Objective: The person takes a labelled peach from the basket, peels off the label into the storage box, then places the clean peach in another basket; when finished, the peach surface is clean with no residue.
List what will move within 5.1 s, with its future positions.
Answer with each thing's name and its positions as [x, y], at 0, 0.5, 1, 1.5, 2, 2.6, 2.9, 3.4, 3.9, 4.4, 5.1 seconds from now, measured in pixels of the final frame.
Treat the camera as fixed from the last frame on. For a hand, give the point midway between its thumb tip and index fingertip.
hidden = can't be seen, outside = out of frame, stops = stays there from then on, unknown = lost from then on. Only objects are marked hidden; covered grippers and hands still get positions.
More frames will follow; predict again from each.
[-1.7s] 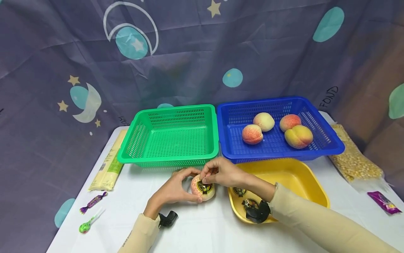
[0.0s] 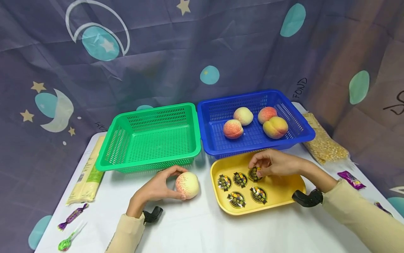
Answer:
pale yellow peach with pink speckles: [187, 185] [188, 185] [188, 185] [188, 186] [189, 188] [189, 189] [189, 186] [194, 164] [213, 136] [238, 121] [250, 120]
left hand: [193, 186] [192, 186] [193, 186] [194, 187] [195, 189] [195, 191] [195, 188] [200, 165] [220, 136] [244, 120] [257, 119]
right hand: [260, 174] [261, 173] [261, 171] [269, 161] [291, 129] [298, 123] stops

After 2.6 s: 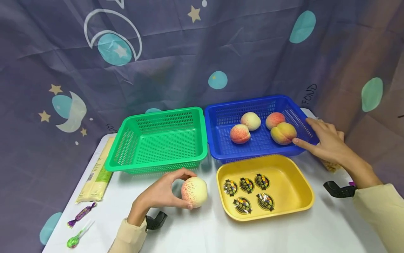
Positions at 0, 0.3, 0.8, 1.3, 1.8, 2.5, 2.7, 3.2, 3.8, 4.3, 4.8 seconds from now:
pale yellow peach with pink speckles: [194, 192] [195, 189] [201, 166] [220, 139] [245, 125] [257, 124] [259, 125] [260, 130] [261, 136] [269, 144] [269, 144]
left hand: [200, 194] [201, 191] [206, 168] [226, 140] [251, 125] [264, 124] [267, 125] [268, 130] [267, 133] [263, 126] [238, 120]

